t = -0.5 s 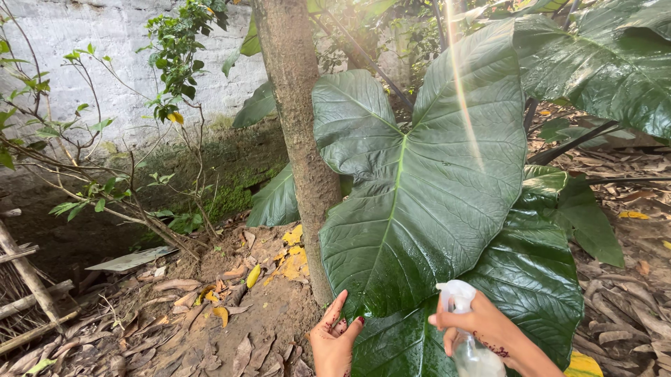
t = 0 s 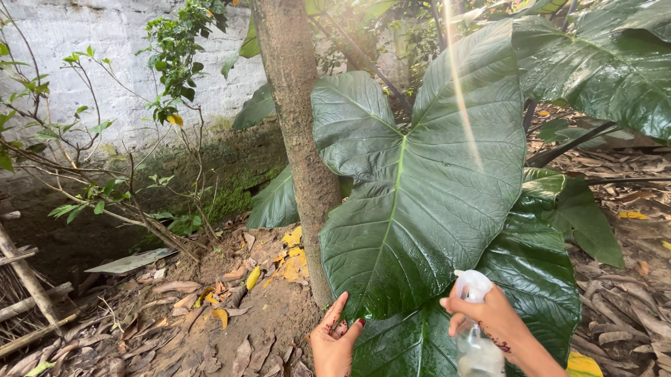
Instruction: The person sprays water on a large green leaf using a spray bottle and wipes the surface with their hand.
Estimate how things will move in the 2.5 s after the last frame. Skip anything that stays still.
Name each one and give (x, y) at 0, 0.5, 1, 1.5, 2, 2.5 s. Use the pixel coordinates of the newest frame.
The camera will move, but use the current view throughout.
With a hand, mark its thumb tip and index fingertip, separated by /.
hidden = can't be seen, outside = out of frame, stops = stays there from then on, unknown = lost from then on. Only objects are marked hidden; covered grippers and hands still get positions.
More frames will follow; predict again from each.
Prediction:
clear spray bottle with white nozzle: (478, 335) (465, 334) (459, 333) (459, 332) (467, 327) (469, 327)
large heart-shaped green leaf: (417, 185) (419, 186) (428, 190) (435, 200) (437, 208) (437, 206)
left hand: (360, 324)/(345, 293) (365, 328)/(346, 291) (376, 337)/(362, 289) (383, 332)/(369, 293) (384, 343)/(364, 291) (384, 342)/(364, 290)
right hand: (444, 299)/(451, 299) (434, 300)/(443, 301) (424, 306)/(431, 303) (424, 301)/(436, 303) (435, 290)/(448, 296) (440, 287)/(448, 290)

